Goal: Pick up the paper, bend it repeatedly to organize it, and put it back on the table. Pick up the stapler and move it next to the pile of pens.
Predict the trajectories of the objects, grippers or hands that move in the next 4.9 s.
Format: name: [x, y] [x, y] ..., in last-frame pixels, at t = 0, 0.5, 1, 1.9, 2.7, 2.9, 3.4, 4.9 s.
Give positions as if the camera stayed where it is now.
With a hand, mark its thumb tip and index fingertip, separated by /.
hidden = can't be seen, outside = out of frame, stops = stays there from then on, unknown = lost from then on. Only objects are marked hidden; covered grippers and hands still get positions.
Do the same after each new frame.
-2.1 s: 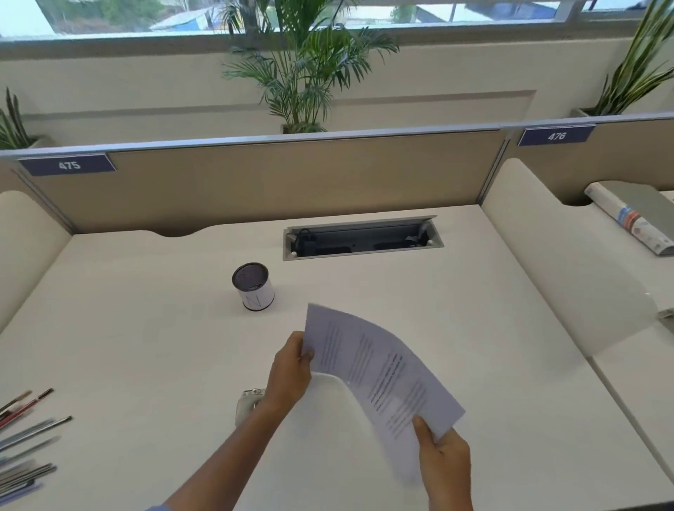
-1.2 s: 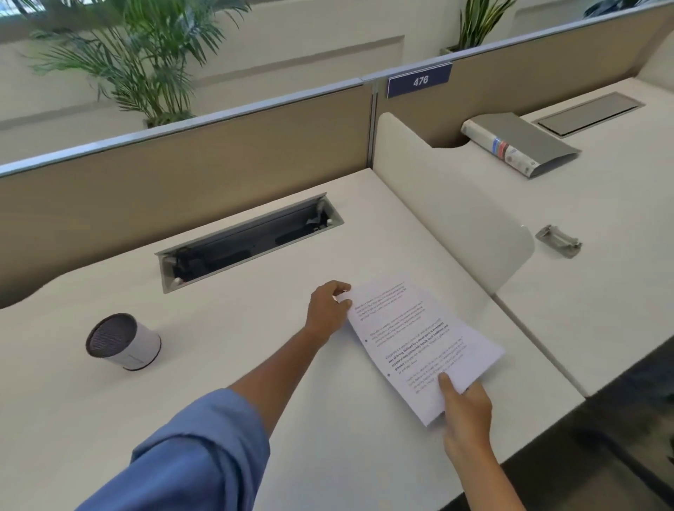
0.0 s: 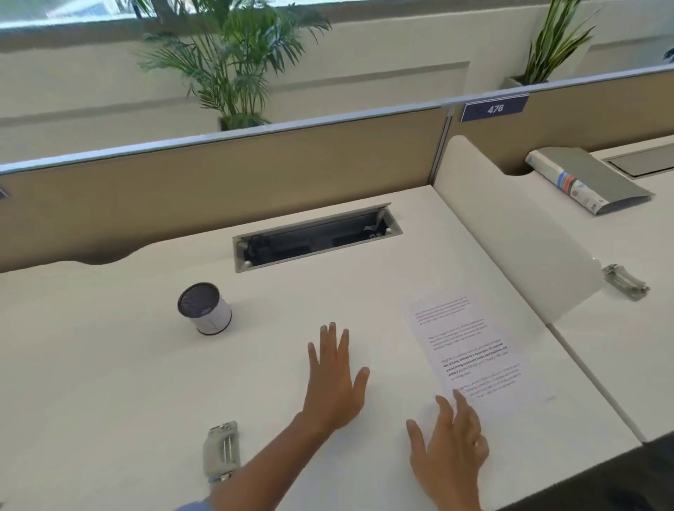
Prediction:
gray metal hole punch (stapler): [221, 451] [221, 451] [221, 451] [211, 461] [207, 456] [191, 453] outside outside
left hand: [364, 365]/[345, 330] [253, 387]/[227, 352] [177, 434]/[147, 409] [200, 457]/[201, 441] [196, 458]/[203, 454] [177, 458]/[185, 450] outside/[89, 509] outside
right hand: [412, 424]/[440, 402] [320, 398]/[338, 359] [248, 418]/[261, 379] [237, 441]/[236, 433] [221, 454]/[218, 439] [202, 453]/[202, 436] outside/[112, 495] outside/[75, 501]

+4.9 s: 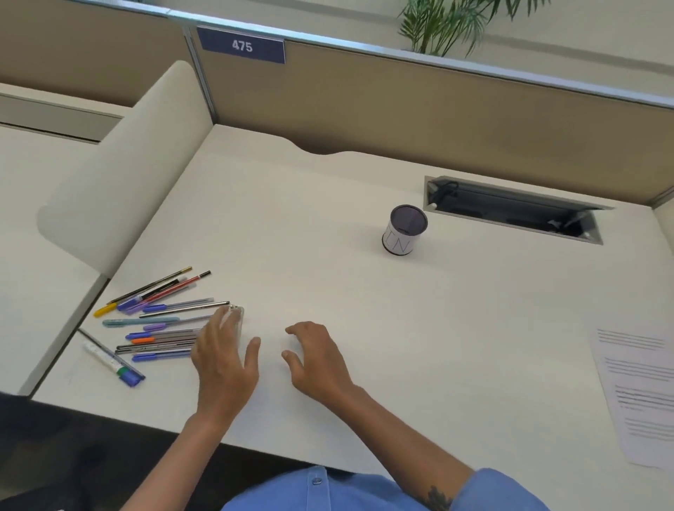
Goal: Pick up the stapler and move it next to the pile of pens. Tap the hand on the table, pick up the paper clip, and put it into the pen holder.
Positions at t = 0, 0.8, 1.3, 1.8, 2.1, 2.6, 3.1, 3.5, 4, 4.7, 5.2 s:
left hand: [256, 342]/[239, 312] [384, 359]/[369, 321] [367, 359]/[361, 324] [366, 360]/[363, 324] [366, 360]/[364, 324] [366, 360]/[364, 324] [367, 360]/[364, 325] [367, 361]/[365, 325] stops
right hand: [288, 351]/[291, 329] [422, 360]/[437, 331] [419, 374]/[420, 357] [396, 383]/[395, 383] [396, 380]/[395, 385] [398, 386]/[398, 394] [398, 381]/[396, 384] [400, 381]/[397, 377] [404, 392]/[393, 380] [410, 411]/[390, 388] [405, 378]/[398, 373]

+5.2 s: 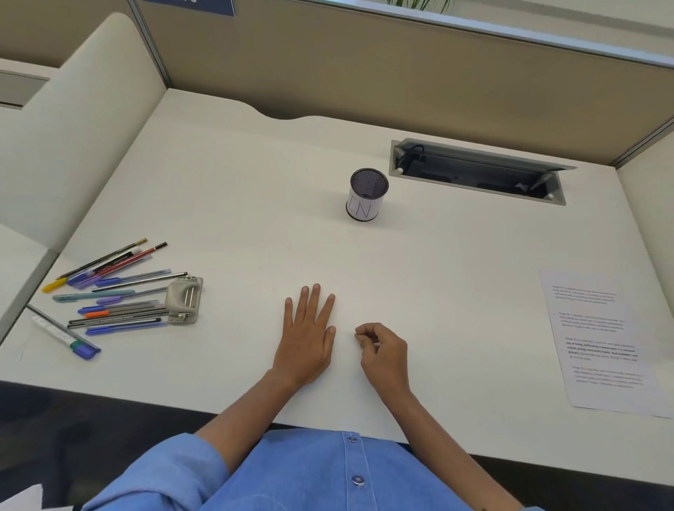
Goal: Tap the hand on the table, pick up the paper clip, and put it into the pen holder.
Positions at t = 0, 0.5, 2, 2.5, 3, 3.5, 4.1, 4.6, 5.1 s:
right hand: [366, 339]/[358, 334] [354, 343]/[353, 345] [368, 358]/[350, 346] [364, 341]/[358, 343] [358, 349]/[353, 347] [355, 375]/[354, 371] [356, 431]/[356, 424] [365, 432]/[362, 442] [367, 408]/[369, 412]

